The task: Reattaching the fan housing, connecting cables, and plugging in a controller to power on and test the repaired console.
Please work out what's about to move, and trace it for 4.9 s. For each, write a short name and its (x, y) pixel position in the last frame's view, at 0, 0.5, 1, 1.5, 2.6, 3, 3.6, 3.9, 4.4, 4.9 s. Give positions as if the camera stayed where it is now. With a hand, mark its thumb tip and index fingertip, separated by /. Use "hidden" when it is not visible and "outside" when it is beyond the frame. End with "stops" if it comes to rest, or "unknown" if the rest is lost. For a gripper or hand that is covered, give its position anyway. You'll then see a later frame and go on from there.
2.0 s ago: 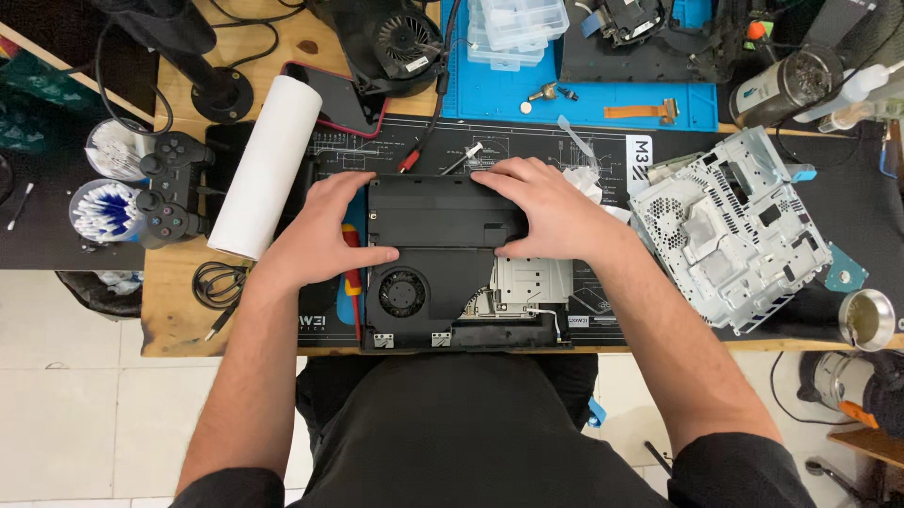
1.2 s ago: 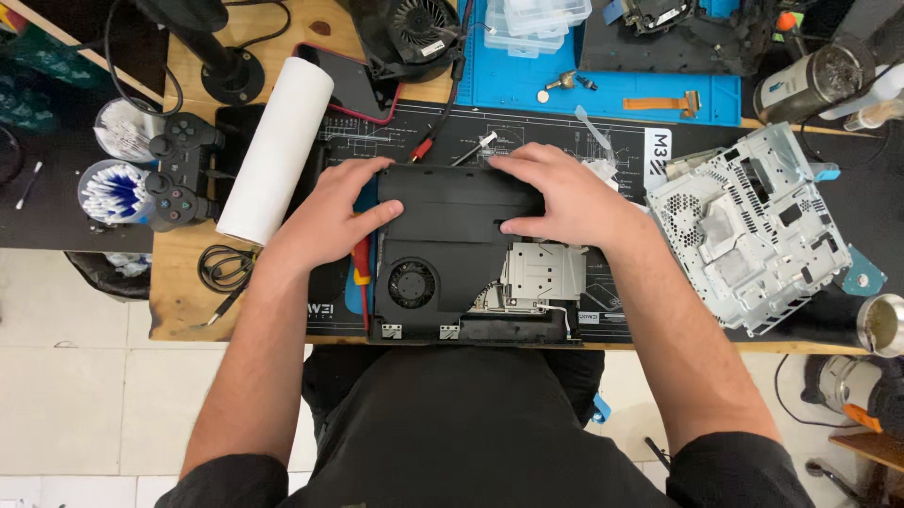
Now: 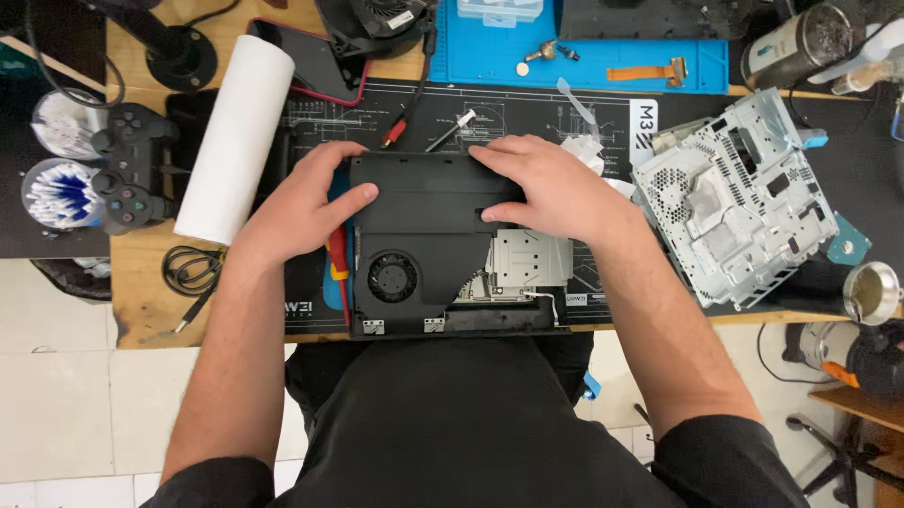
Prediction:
left hand: (375, 186)/(364, 148) (462, 245)/(440, 137) (458, 238)/(451, 155) (471, 235)/(453, 153) (488, 220)/(494, 157) (522, 254)/(538, 222) (519, 264)/(532, 217) stops
right hand: (484, 220)/(477, 155) (481, 221)/(477, 153) (563, 229)/(564, 212) (547, 248)/(549, 247) (559, 210)/(558, 215) (562, 216)/(555, 220) (573, 209)/(568, 202) (568, 212)/(563, 207) (563, 220)/(562, 213) (560, 219)/(565, 211)

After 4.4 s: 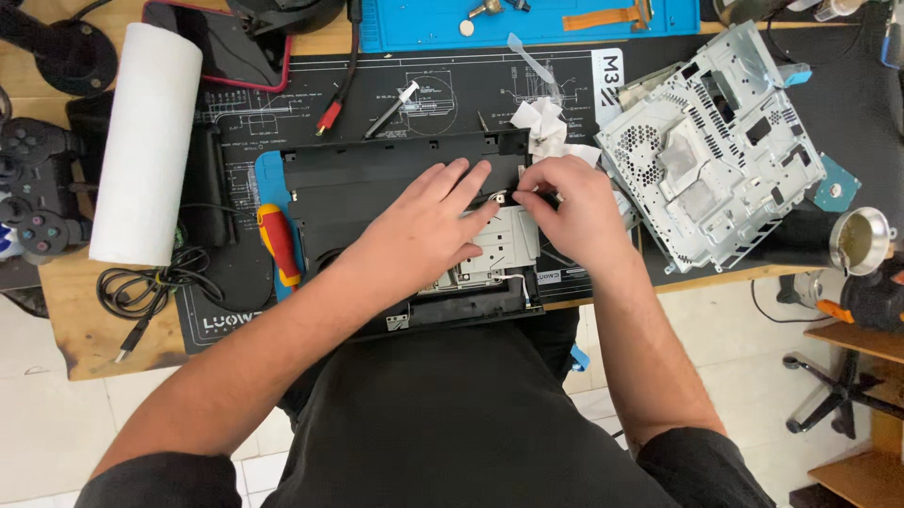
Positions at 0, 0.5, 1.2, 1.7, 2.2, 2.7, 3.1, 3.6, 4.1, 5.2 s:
left hand: (478, 249)/(489, 203) (483, 243)/(488, 196) (484, 236)/(497, 193) (498, 239)/(512, 194) (499, 238)/(513, 194) (500, 239)/(515, 192) (500, 239)/(514, 194) (494, 238)/(501, 195) (473, 255)/(475, 204) (476, 256)/(485, 202)
right hand: (524, 195)/(522, 188) (521, 194)/(524, 186) (531, 184)/(537, 146) (529, 180)/(519, 156) (535, 178)/(520, 162) (533, 180)/(518, 162) (537, 187)/(518, 159) (535, 167)/(534, 159) (534, 170)/(530, 165) (524, 190)/(528, 168)

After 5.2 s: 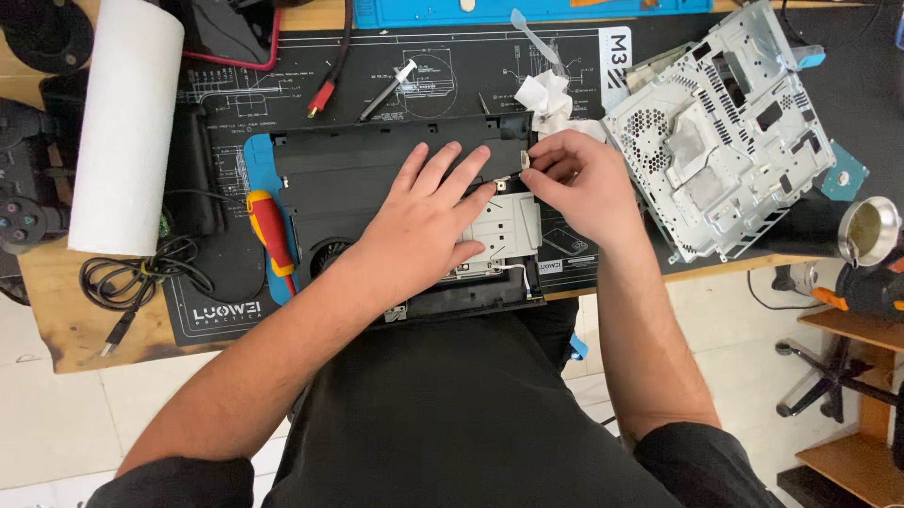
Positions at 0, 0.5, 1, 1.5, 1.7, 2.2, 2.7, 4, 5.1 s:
white paper towel roll: (126, 126) (126, 126) (126, 126) (126, 126) (126, 126) (126, 126) (126, 126) (424, 130) (69, 133)
left hand: (477, 246)/(486, 190) (479, 248)/(488, 191) (458, 253)/(456, 178) (409, 235)/(374, 153) (408, 237)/(375, 155) (324, 170)/(288, 121) (323, 164)/(287, 123) (408, 257)/(362, 184) (145, 181)/(21, 106)
right hand: (527, 177)/(532, 154) (528, 180)/(528, 158) (536, 174)/(532, 157) (444, 208)/(444, 154) (417, 141)/(411, 110) (389, 167)/(406, 120) (390, 168)/(397, 113) (385, 186)/(384, 62) (306, 2)/outside

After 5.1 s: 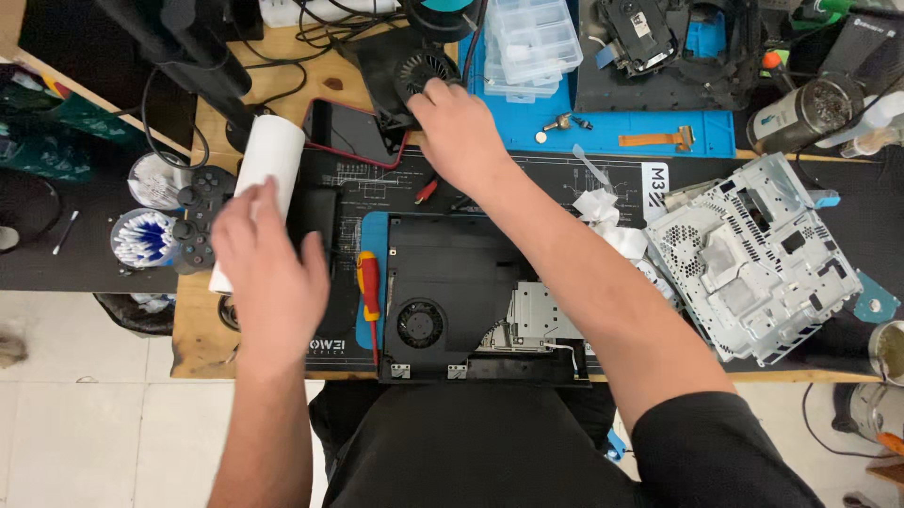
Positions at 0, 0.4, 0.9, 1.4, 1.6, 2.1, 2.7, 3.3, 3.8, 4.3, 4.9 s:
white paper towel roll: (260, 198) (287, 213) stops
black fan housing: (407, 76) (405, 69) (363, 87) (580, 133) (676, 97) (693, 105) (684, 119) stops
HDMI cable with red plug: (427, 190) (427, 190) (427, 190) (427, 190) (427, 190) (427, 190) (432, 182) (476, 195) (477, 198) (476, 201) (472, 204)
black power cable: hidden hidden hidden (453, 105) (453, 105) (427, 109) (406, 129) (425, 179) (413, 181) (409, 186) (409, 193)
left hand: (312, 234)/(268, 179) (374, 201)/(364, 164) (345, 149)/(321, 129) (445, 188)/(421, 155) (472, 199)/(427, 148) (444, 103)/(422, 113) (413, 139)/(410, 141) (424, 186)/(424, 176) (420, 193)/(412, 181) (415, 198)/(408, 191) (413, 204)/(407, 205)
right hand: (430, 130)/(418, 110) (427, 121)/(408, 115) (385, 141)/(399, 136) (577, 202)/(588, 191) (647, 168)/(660, 155) (617, 161)/(636, 145) (401, 189)/(422, 187) (471, 206)/(463, 195) (473, 205)/(463, 195) (471, 210)/(464, 199) (469, 214)/(462, 204)

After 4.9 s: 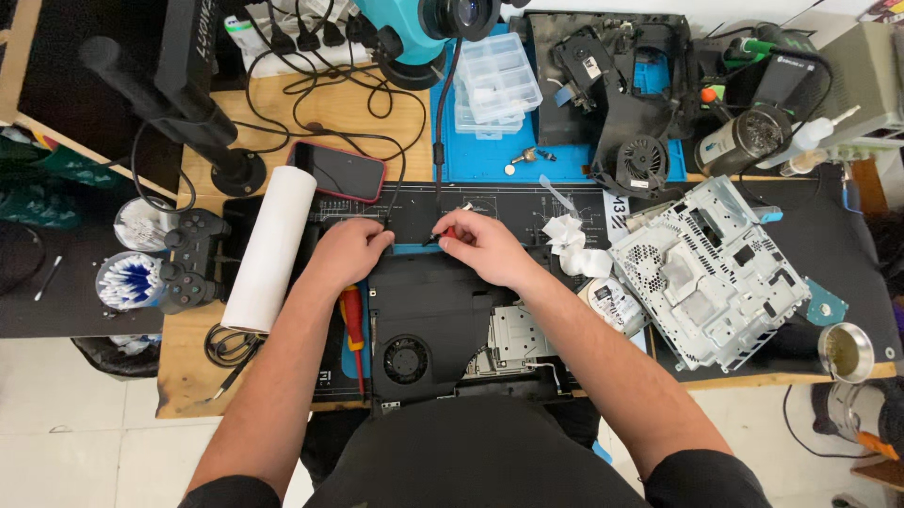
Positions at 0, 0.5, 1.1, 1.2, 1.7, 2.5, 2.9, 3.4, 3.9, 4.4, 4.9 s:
black power supply unit: (458, 282) (458, 282) (456, 282) (461, 289) (463, 278) (455, 279) (455, 278) (449, 283) (471, 285) (471, 295) (473, 292)
HDMI cable with red plug: (448, 233) (447, 236) (445, 226) (457, 231) (442, 226) (434, 239) (435, 241) (438, 244) (455, 229) (464, 248) (466, 251)
left hand: (392, 234)/(387, 236) (390, 240)/(388, 242) (390, 238)/(383, 244) (392, 250)/(378, 242) (400, 255)/(398, 247) (396, 254)/(380, 227) (407, 255)/(375, 253) (413, 257)/(378, 258) (430, 284)/(412, 252) (423, 301)/(411, 261) (422, 298)/(405, 263)
right hand: (445, 242)/(438, 232) (442, 246)/(435, 235) (444, 238)/(447, 193) (450, 242)/(451, 209) (433, 224)/(437, 204) (423, 236)/(428, 218) (428, 234)/(428, 218) (432, 235)/(432, 221) (459, 224)/(454, 200) (460, 247)/(458, 225) (466, 255)/(465, 231)

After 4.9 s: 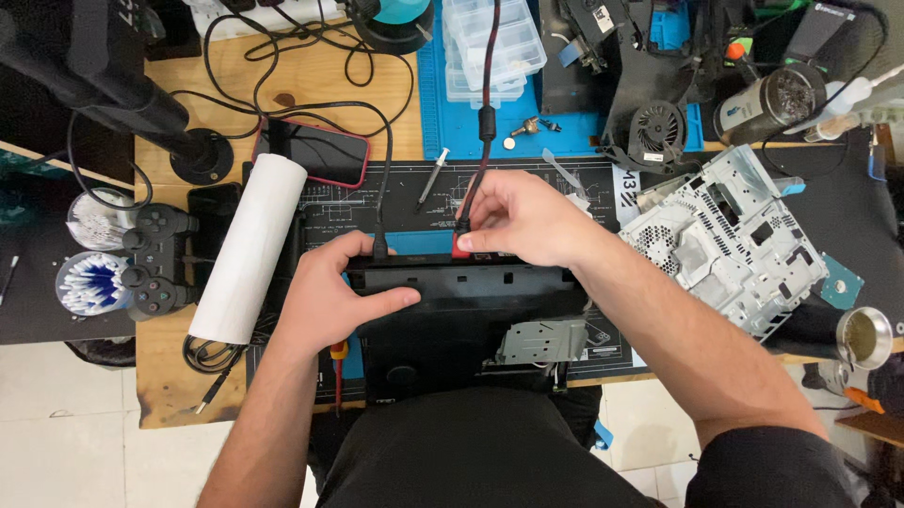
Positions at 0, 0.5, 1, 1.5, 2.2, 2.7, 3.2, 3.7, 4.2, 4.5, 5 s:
black power supply unit: (469, 292) (461, 275) (457, 266) stops
HDMI cable with red plug: (460, 246) (451, 227) (439, 224) stops
left hand: (413, 300)/(393, 261) (413, 269)/(392, 243) (411, 249)/(373, 212) (406, 235)/(393, 216) (406, 234)/(389, 218) (436, 347)/(424, 307) (484, 397)/(456, 373) (486, 401)/(446, 382) (486, 403)/(442, 386) (491, 401)/(450, 388) (504, 405)/(484, 384)
right hand: (460, 248)/(459, 221) (450, 226)/(454, 203) (440, 231)/(446, 215) (441, 266)/(446, 224) (450, 286)/(455, 234) (427, 354)/(426, 315) (425, 348)/(442, 308) (432, 348)/(435, 320) (415, 364)/(440, 317) (420, 367)/(450, 317) (458, 337)/(484, 313)

